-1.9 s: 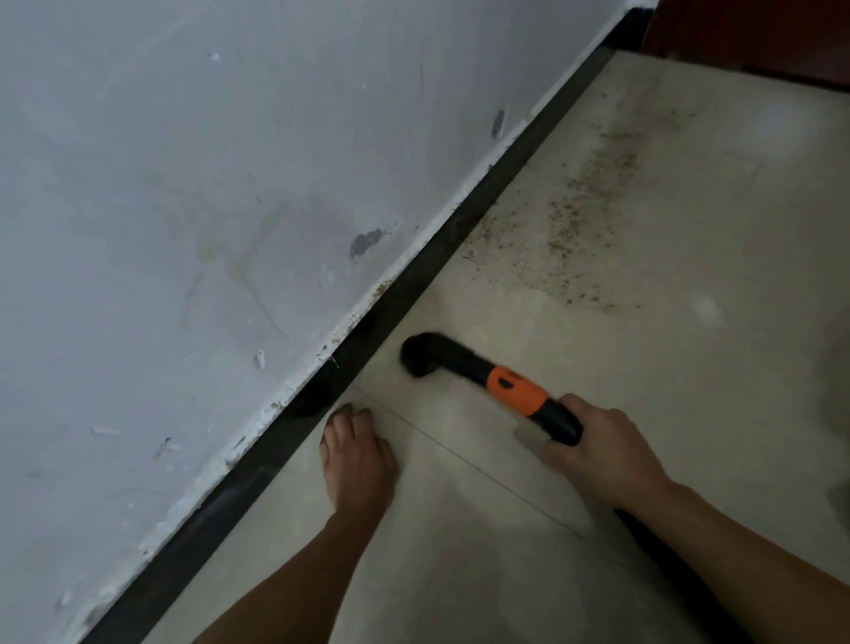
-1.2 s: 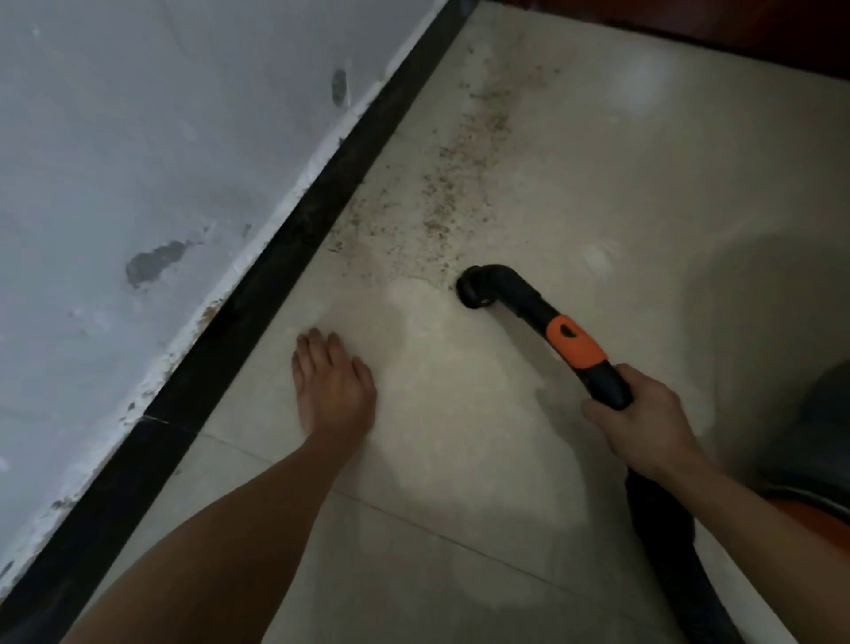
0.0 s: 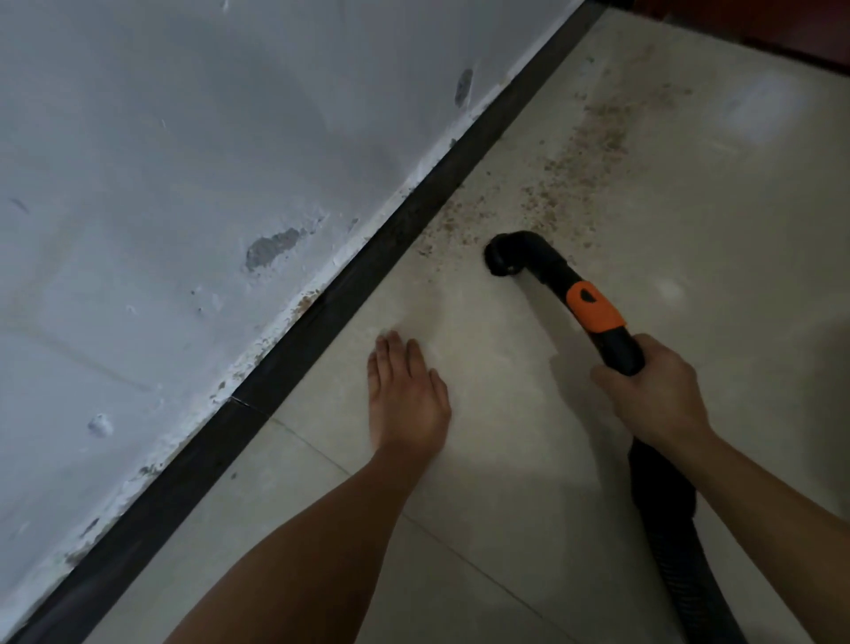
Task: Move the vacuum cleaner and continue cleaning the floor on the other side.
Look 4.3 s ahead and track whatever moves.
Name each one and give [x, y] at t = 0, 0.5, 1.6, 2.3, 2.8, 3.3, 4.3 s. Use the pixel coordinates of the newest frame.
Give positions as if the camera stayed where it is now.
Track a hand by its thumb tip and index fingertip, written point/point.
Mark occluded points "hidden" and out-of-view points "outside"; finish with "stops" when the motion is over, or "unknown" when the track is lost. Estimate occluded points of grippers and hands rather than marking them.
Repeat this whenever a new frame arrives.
black vacuum hose wand with orange slider and brush nozzle: [599, 312] [554, 256] [521, 342] [441, 481] [753, 394] [765, 314] [668, 274]
left hand: [430, 368]/[405, 339] [431, 367]/[405, 337] [363, 464]/[358, 445] [248, 567]/[253, 543] [430, 390]/[425, 373] [462, 266]/[433, 243] [462, 268]/[435, 253]
right hand: [595, 375]/[609, 367] [551, 308]/[562, 300] [535, 408]/[545, 398] [472, 554]/[487, 534] [720, 445]/[751, 449] [735, 359]/[755, 359] [660, 325]/[671, 304]

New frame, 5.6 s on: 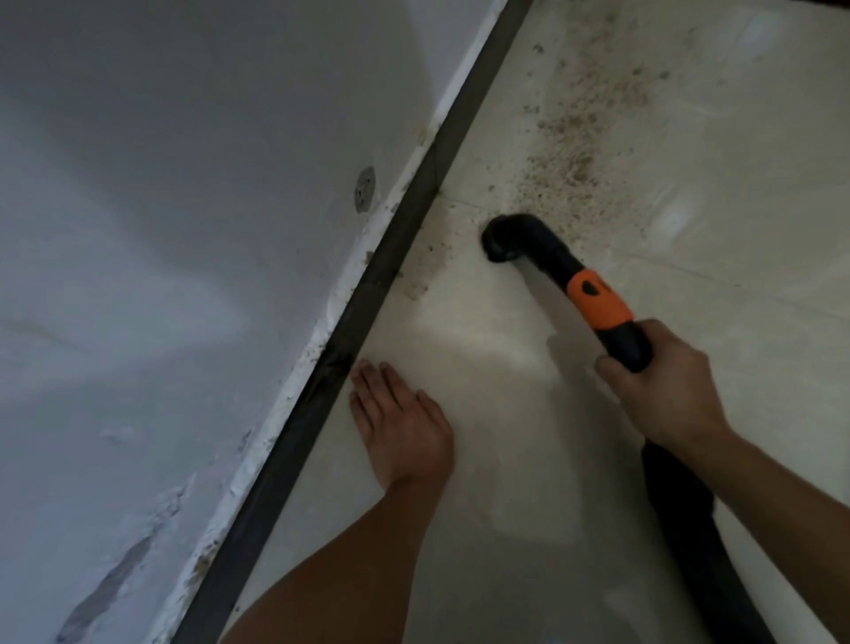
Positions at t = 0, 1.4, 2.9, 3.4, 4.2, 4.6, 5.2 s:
black vacuum hose wand with orange slider and brush nozzle: [604, 305] [743, 385] [656, 288] [629, 224] [585, 244] [739, 279] [780, 232]
left hand: [415, 395]/[381, 373] [418, 400]/[381, 372] [466, 288]/[424, 277] [466, 290]/[426, 280] [467, 287]/[429, 279] [465, 293]/[426, 281] [465, 295]/[426, 280]
right hand: [597, 361]/[611, 341] [727, 427]/[738, 448] [650, 330]/[652, 273] [617, 257]/[629, 211] [580, 281]/[580, 227] [730, 319]/[740, 269] [751, 261]/[769, 240]

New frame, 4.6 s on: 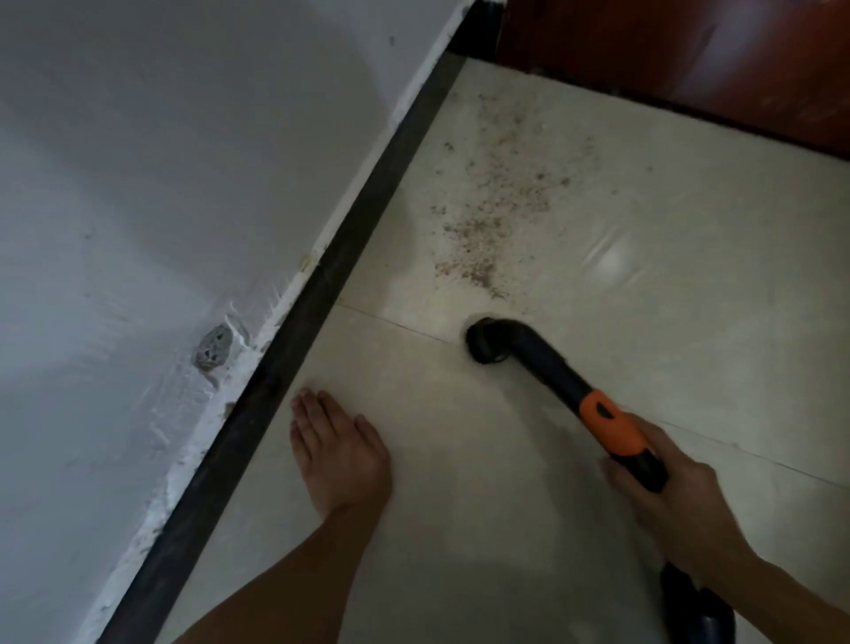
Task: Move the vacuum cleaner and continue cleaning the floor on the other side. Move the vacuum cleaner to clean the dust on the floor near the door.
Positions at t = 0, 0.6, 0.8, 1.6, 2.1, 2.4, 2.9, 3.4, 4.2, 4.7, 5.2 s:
black vacuum hose wand with orange slider and brush nozzle: [614, 426] [651, 375] [579, 374] outside hidden hidden hidden hidden hidden hidden hidden
left hand: [354, 421]/[317, 401] [354, 423]/[317, 401] [353, 423]/[316, 400] [391, 481]/[360, 459] unknown
right hand: [607, 468]/[614, 418] [626, 403]/[644, 380] [568, 407]/[579, 375] outside unknown

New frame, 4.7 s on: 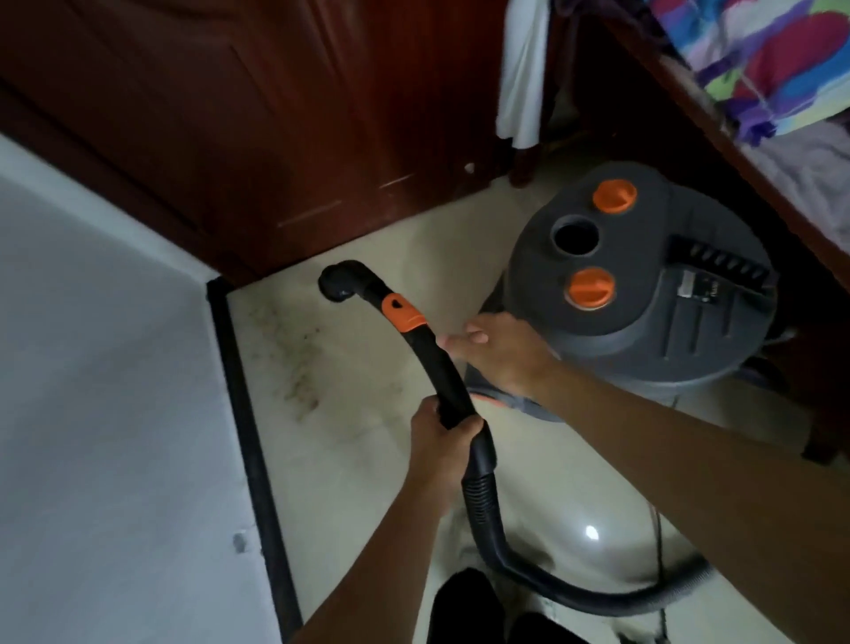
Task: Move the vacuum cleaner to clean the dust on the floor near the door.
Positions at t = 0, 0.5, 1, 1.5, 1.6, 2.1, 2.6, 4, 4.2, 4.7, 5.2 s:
black vacuum hose wand with orange slider and brush nozzle: [408, 319] [391, 326] [450, 396] [432, 400] [419, 410] [378, 387] [353, 433] [306, 447] [308, 450] [306, 453] [281, 450]
left hand: [477, 423]/[463, 413] [394, 483]/[383, 462] [346, 476]/[339, 466] [314, 462]/[308, 458] [312, 467]/[305, 465] [307, 473]/[294, 466] [307, 472]/[293, 463] [300, 484]/[295, 476] [286, 465]/[296, 464] [299, 445]/[306, 449] [285, 443]/[290, 446]
right hand: [441, 338]/[479, 353] [413, 373]/[416, 355] [465, 424]/[466, 404] [442, 427]/[448, 415] [429, 435]/[436, 423] [389, 413]/[391, 404] [375, 454]/[371, 448] [324, 464]/[326, 447] [326, 468]/[326, 449] [375, 412]/[378, 391] [356, 387]/[363, 368]

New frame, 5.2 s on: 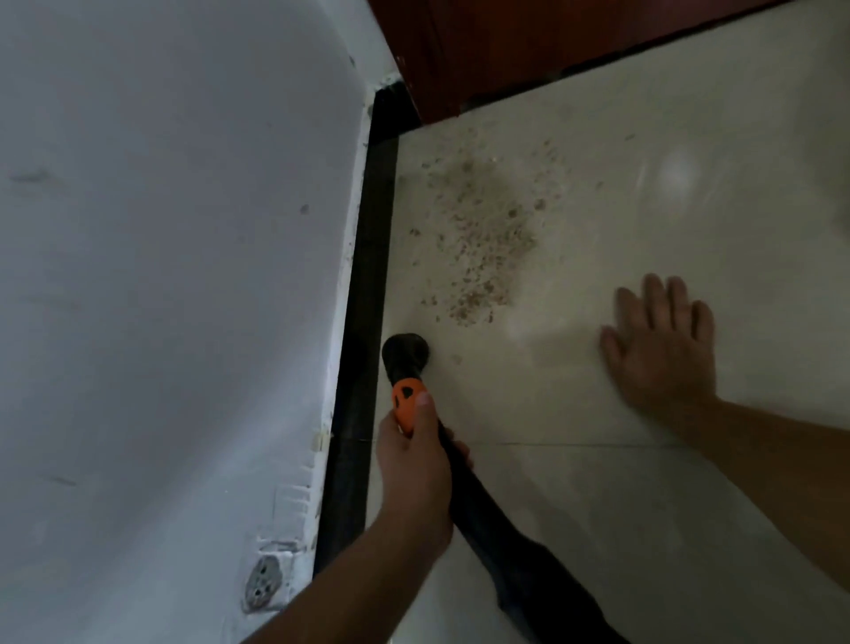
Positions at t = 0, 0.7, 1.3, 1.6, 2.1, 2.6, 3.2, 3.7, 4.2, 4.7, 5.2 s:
black vacuum hose wand with orange slider and brush nozzle: [413, 410] [373, 372] [452, 449] [429, 492] [487, 368] [439, 349] [380, 304] [385, 331] [481, 292] [511, 346] [530, 267]
left hand: [426, 397]/[434, 409] [407, 390]/[402, 387] [475, 474]/[468, 471] [461, 514]/[453, 510] [509, 394]/[500, 391] [465, 372]/[458, 371] [407, 318]/[399, 323] [410, 352]/[404, 352] [493, 319]/[484, 318] [522, 379]/[508, 371] [550, 293]/[538, 294]
right hand: [607, 335]/[627, 301] [610, 332]/[632, 295] [611, 332]/[632, 293] [611, 333]/[631, 295] [611, 330]/[631, 292] [609, 331]/[629, 293] [608, 328]/[630, 292] [606, 327]/[630, 293] [608, 328]/[629, 293] [614, 329]/[625, 286] [712, 267]/[753, 240]

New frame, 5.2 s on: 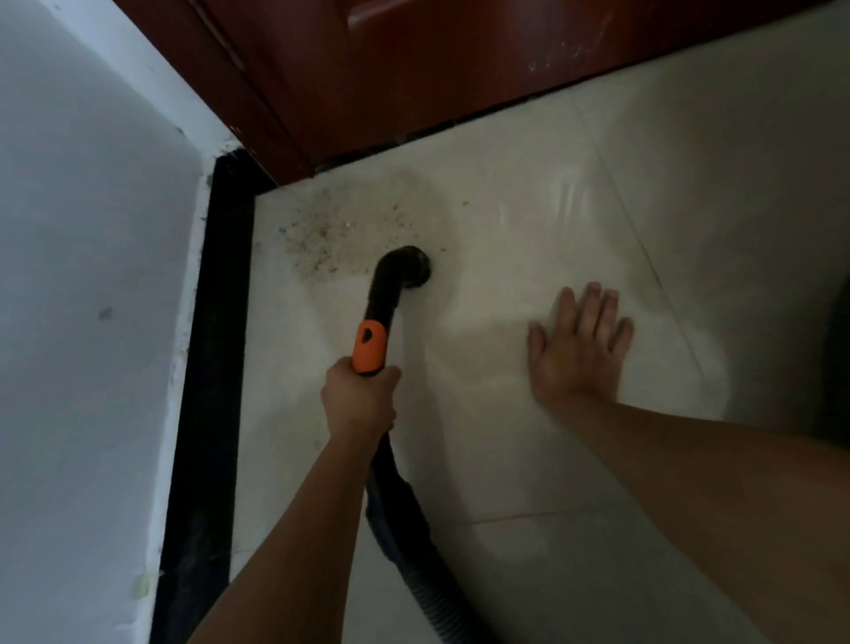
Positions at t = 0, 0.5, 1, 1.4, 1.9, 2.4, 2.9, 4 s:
black vacuum hose wand with orange slider and brush nozzle: [369, 351] [415, 258] [344, 314] [330, 328] [349, 247] [231, 399] [280, 342] [232, 243]
left hand: [392, 374]/[380, 377] [429, 282]/[415, 283] [359, 340]/[347, 340] [348, 352]/[333, 353] [363, 270]/[349, 270] [256, 420]/[242, 427] [297, 365]/[285, 368] [243, 249]/[236, 261]
right hand: [538, 331]/[570, 301] [537, 324]/[573, 295] [538, 325]/[577, 294] [538, 324]/[575, 295] [537, 324]/[575, 291] [534, 327]/[568, 298] [456, 301]/[493, 269] [456, 301]/[494, 268]

